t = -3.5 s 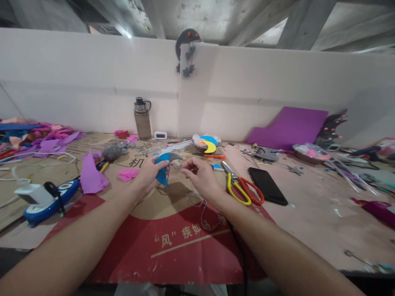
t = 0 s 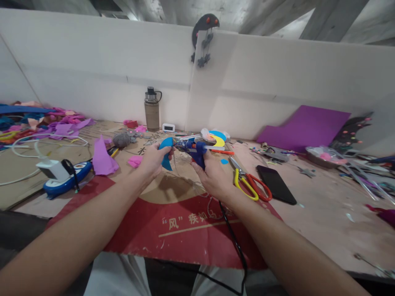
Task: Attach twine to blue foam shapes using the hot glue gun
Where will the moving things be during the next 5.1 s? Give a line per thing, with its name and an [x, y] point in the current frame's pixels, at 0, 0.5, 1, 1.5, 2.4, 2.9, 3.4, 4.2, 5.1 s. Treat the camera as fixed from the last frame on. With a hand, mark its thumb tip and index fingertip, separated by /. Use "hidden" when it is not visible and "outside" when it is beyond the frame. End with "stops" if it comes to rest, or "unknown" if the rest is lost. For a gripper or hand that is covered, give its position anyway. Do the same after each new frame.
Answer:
blue hot glue gun: [195, 150] [198, 148] [196, 148] [199, 146] [198, 148] [197, 149] [202, 146] [201, 147] [197, 148]

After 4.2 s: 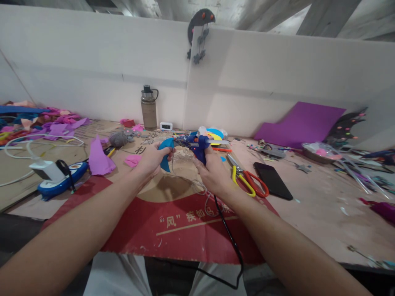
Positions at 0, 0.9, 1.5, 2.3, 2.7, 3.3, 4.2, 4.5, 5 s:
blue hot glue gun: [197, 145] [194, 146] [199, 143] [205, 151] [207, 144] [197, 145] [206, 143] [206, 145] [202, 155]
right hand: [195, 157]/[193, 145] [193, 160]/[191, 149] [197, 157]/[195, 147] [202, 154]/[203, 156] [205, 149]/[205, 152] [195, 153]/[195, 153] [203, 148]/[204, 148] [204, 149]/[204, 150] [203, 154]/[205, 159]

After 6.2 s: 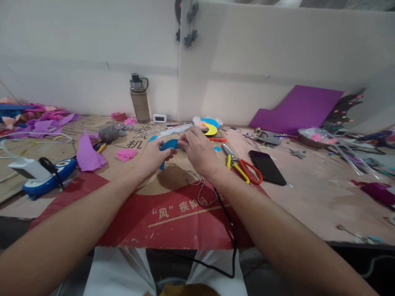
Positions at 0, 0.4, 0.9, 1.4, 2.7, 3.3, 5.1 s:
blue and gray foam crescent: [170, 146] [173, 147] [174, 149] [174, 148] [173, 139] [166, 134] [139, 121]
length of gray twine: [199, 183] [200, 182] [200, 181] [200, 179] [199, 179] [199, 178] [191, 178]
left hand: [173, 150]/[171, 149] [177, 154]/[177, 152] [179, 153]/[178, 155] [181, 154]/[179, 152] [166, 144]/[163, 131] [174, 142]/[168, 148] [153, 125]/[150, 127]
right hand: [181, 139]/[180, 144] [183, 137]/[184, 142] [184, 135]/[188, 142] [183, 138]/[189, 146] [183, 145]/[190, 149] [181, 151]/[186, 151] unknown

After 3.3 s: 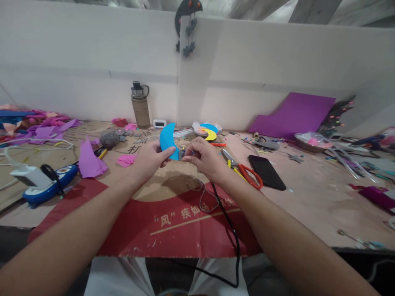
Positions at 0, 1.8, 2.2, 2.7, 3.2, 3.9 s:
blue and gray foam crescent: [168, 141] [142, 129] [143, 134] [144, 135] [145, 135] [150, 136]
left hand: [176, 148]/[170, 155] [156, 132]/[152, 134] [155, 135]/[153, 139] [155, 136]/[154, 139] [156, 136]/[155, 139] [162, 138]/[159, 140]

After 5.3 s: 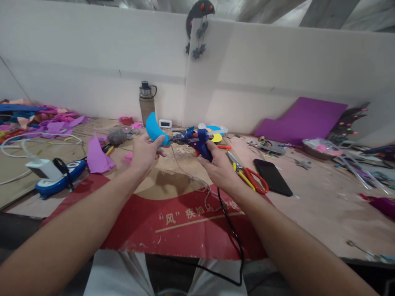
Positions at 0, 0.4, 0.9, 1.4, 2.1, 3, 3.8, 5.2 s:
blue and gray foam crescent: [156, 132] [160, 134] [163, 133] [162, 136] [155, 135] [150, 130] [162, 134] [178, 142]
blue hot glue gun: [198, 140] [200, 138] [207, 134] [207, 141] [196, 141] [208, 133] [213, 159] hidden
left hand: [167, 136]/[163, 138] [171, 137]/[166, 140] [173, 138]/[167, 140] [171, 140]/[168, 143] [164, 138]/[162, 142] [158, 133]/[155, 142] [172, 138]/[167, 143] [185, 149]/[181, 157]
right hand: [199, 157]/[195, 146] [202, 156]/[197, 145] [205, 152]/[205, 139] [208, 150]/[205, 151] [199, 157]/[196, 152] [209, 150]/[208, 145] [171, 158]/[178, 151] [190, 147]/[191, 150]

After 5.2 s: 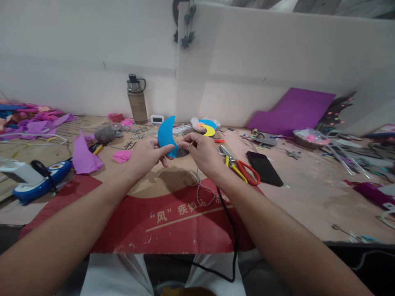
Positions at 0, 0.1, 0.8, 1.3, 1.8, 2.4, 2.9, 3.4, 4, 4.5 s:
blue and gray foam crescent: [167, 138] [168, 138] [174, 145] [166, 153] [163, 150] [171, 150] [172, 150] [172, 151] [171, 149] [169, 145]
length of gray twine: [198, 183] [199, 183] [199, 183] [200, 183] [198, 192] [198, 185] [199, 183] stops
left hand: [175, 146]/[171, 154] [176, 147]/[172, 156] [177, 155]/[175, 158] [169, 135]/[171, 143] [171, 147]/[168, 147] [178, 151]/[175, 154] [180, 154]/[177, 156] [179, 156]/[175, 156] [179, 154]/[176, 154] [179, 149]/[176, 154]
right hand: [180, 143]/[181, 146] [180, 143]/[181, 147] [182, 151]/[187, 154] [183, 148]/[186, 152] [180, 154]/[182, 157] [184, 145]/[183, 149] [185, 142]/[187, 145] [184, 141]/[187, 147] [182, 154]/[186, 153] [193, 133]/[188, 142]

